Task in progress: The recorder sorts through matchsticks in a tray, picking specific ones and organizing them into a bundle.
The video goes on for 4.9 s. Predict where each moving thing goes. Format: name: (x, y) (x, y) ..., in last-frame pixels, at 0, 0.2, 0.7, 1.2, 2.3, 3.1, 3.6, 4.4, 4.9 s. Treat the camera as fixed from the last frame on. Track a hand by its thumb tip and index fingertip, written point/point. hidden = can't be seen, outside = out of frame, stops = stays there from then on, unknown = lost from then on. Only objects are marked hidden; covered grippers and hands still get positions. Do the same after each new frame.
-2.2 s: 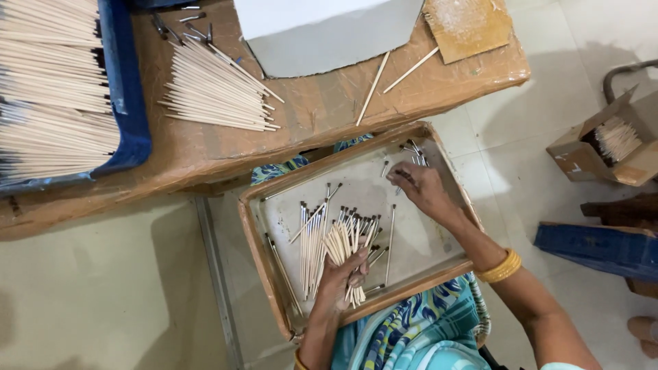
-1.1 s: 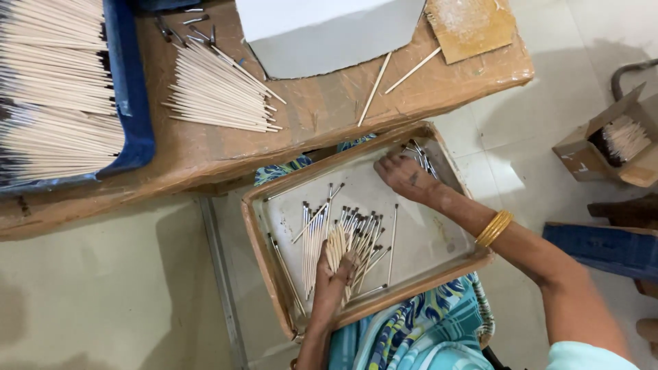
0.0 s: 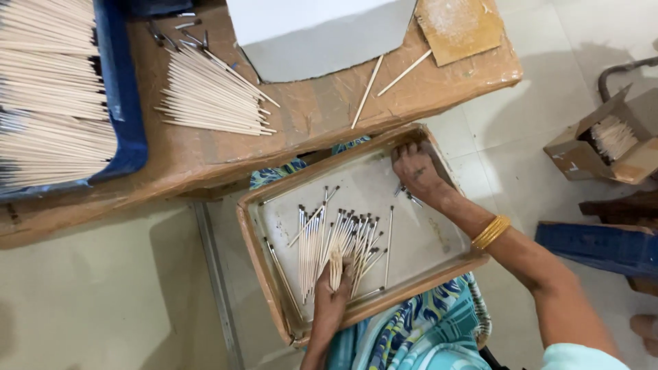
bundle of plain wooden sticks: (336, 269) (333, 266) (345, 265) (348, 263) (368, 265) (332, 264) (349, 264) (335, 271) (354, 258)
left hand: (348, 271)/(348, 261) (346, 264)/(351, 259) (363, 264)/(364, 250) (347, 271)/(346, 253) (364, 271)/(368, 246) (347, 263)/(343, 251) (367, 260)/(368, 251) (346, 274)/(351, 264) (369, 254)/(375, 243)
right hand: (408, 165)/(403, 152) (391, 170)/(392, 163) (384, 219)/(385, 222) (398, 178)/(392, 169) (379, 223)/(379, 227) (403, 158)/(407, 153) (387, 222)/(387, 224) (413, 182)/(409, 175) (399, 201)/(395, 199)

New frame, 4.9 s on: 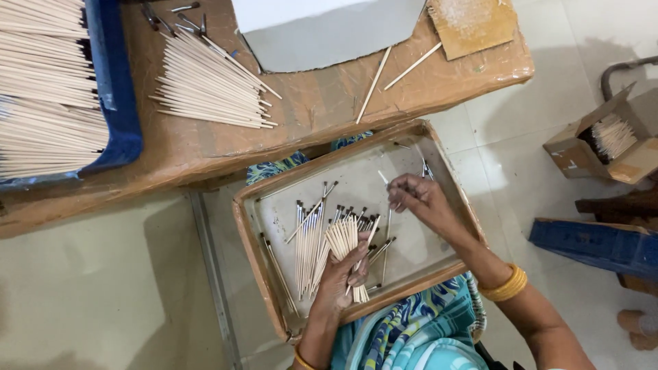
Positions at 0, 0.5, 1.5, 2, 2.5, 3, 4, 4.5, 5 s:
bundle of plain wooden sticks: (347, 251) (349, 251) (355, 263) (318, 262) (337, 259) (341, 262) (341, 260) (339, 260) (359, 263)
wooden stick with metal brush tip: hidden hidden hidden hidden (360, 241) (363, 212) (351, 192) stops
small metal brush tip: (383, 178) (342, 190) (342, 190) (343, 187) hidden hidden hidden hidden hidden
left hand: (362, 247)/(368, 236) (364, 248)/(371, 239) (351, 265)/(354, 247) (328, 265)/(333, 257) (353, 258)/(357, 252) (334, 273)/(334, 250) (355, 258)/(358, 254) (357, 256)/(360, 250) (350, 269)/(354, 247)
right hand: (394, 193)/(390, 191) (394, 202)/(392, 206) (364, 219)/(368, 223) (344, 191)/(345, 185) (375, 215)/(375, 219) (369, 197)/(369, 197) (369, 237)/(371, 237) (384, 214)/(386, 215) (384, 226)/(380, 228)

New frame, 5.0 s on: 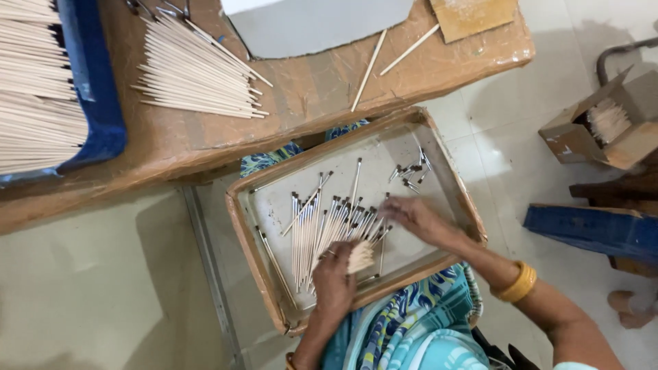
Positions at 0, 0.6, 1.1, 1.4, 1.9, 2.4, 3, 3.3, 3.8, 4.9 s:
bundle of plain wooden sticks: (359, 257) (328, 253) (315, 258) (337, 253) (358, 259) (315, 258) (340, 256) (339, 257) (347, 268) (341, 253)
left hand: (350, 263)/(354, 241) (339, 254)/(346, 259) (330, 259)/(326, 242) (355, 255)/(360, 242) (359, 263)/(361, 244) (324, 265)/(328, 254) (359, 255)/(361, 245) (358, 255)/(362, 247) (338, 281)/(340, 254) (366, 257)/(368, 249)
right hand: (384, 219)/(380, 221) (404, 165)/(396, 161) (398, 166)/(396, 163) (382, 197)/(381, 200) (378, 216)/(378, 222) (383, 169)/(375, 159) (382, 211)/(379, 215) (383, 212)/(381, 216) (378, 231)/(377, 233) (383, 219)/(383, 221)

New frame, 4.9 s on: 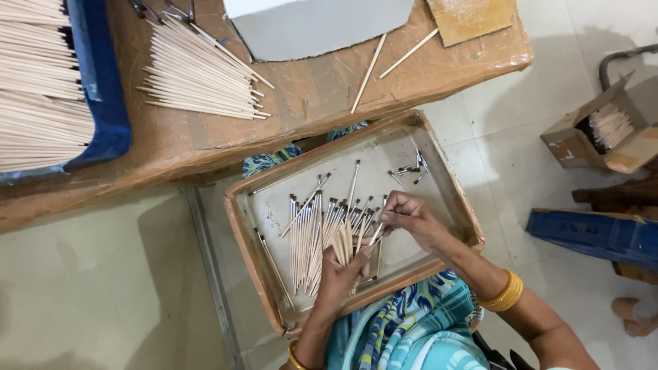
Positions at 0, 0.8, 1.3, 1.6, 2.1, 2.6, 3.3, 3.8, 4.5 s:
bundle of plain wooden sticks: (343, 249) (332, 251) (342, 250) (340, 253) (349, 255) (332, 247) (355, 242) (319, 247) (335, 250)
left hand: (368, 252)/(371, 245) (351, 253)/(353, 244) (366, 253)/(367, 243) (360, 256)/(352, 250) (340, 265)/(343, 237) (350, 248)/(352, 257) (366, 246)/(368, 235) (328, 257)/(332, 248) (356, 250)/(358, 244)
right hand: (385, 215)/(386, 217) (381, 196)/(381, 193) (386, 211)/(384, 215) (384, 213)/(380, 216) (390, 178)/(401, 169) (409, 152)/(406, 145) (382, 205)/(384, 209) (390, 151)/(383, 134) (378, 212)/(379, 213)

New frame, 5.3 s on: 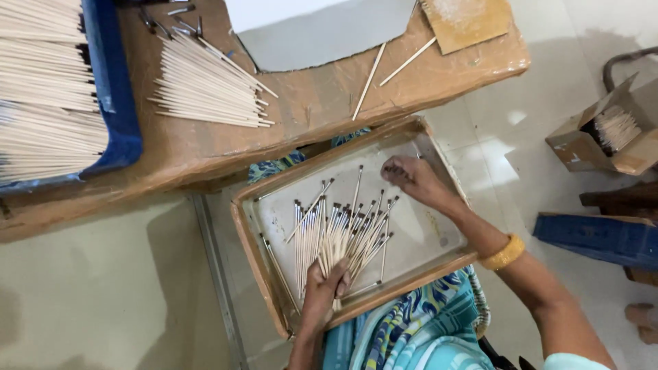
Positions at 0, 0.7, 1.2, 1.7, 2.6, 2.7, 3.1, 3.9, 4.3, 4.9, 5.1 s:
bundle of plain wooden sticks: (331, 259) (352, 255) (328, 257) (344, 263) (334, 255) (336, 257) (328, 257) (348, 262) (338, 264) (348, 262) (347, 263)
left hand: (345, 262)/(346, 263) (363, 263)/(366, 249) (338, 265)/(343, 258) (359, 261)/(364, 251) (341, 264)/(349, 259) (343, 262)/(353, 260) (337, 265)/(344, 259) (366, 263)/(371, 254) (340, 273)/(337, 255) (365, 262)/(373, 253) (365, 264)/(369, 253)
right hand: (385, 176)/(387, 175) (378, 219)/(380, 223) (411, 180)/(405, 174) (386, 213)/(383, 218) (434, 193)/(427, 179) (430, 179)/(428, 171) (414, 176)/(410, 169) (387, 228)/(387, 230) (398, 191)/(396, 175) (389, 215)/(386, 219) (388, 224)/(386, 227)

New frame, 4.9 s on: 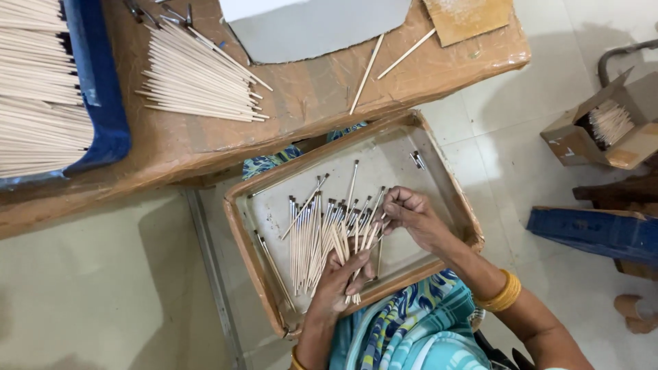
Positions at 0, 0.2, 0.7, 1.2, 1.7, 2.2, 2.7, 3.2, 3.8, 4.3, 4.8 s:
bundle of plain wooden sticks: (347, 253) (347, 254) (339, 256) (345, 246) (353, 248) (367, 250) (333, 250) (356, 244) (371, 247) (341, 247) (343, 250)
small metal brush tip: hidden hidden hidden hidden hidden hidden hidden (408, 167) (408, 167) (385, 190) (379, 224)
left hand: (365, 253)/(373, 244) (366, 255)/(369, 244) (342, 266)/(342, 246) (359, 245)/(365, 232) (370, 248)/(375, 239) (360, 261)/(363, 239) (343, 256)/(348, 253) (371, 243)/(381, 231) (361, 264)/(369, 237) (350, 252)/(356, 241) (365, 254)/(366, 247)
right hand: (389, 206)/(386, 210) (388, 214)/(386, 217) (414, 170)/(415, 155) (401, 180)/(404, 175) (399, 206)/(397, 210) (387, 211)/(386, 214) (419, 179)/(411, 168) (404, 200)/(400, 202) (388, 218)/(388, 225) (385, 191)/(387, 190) (382, 216)/(383, 218)

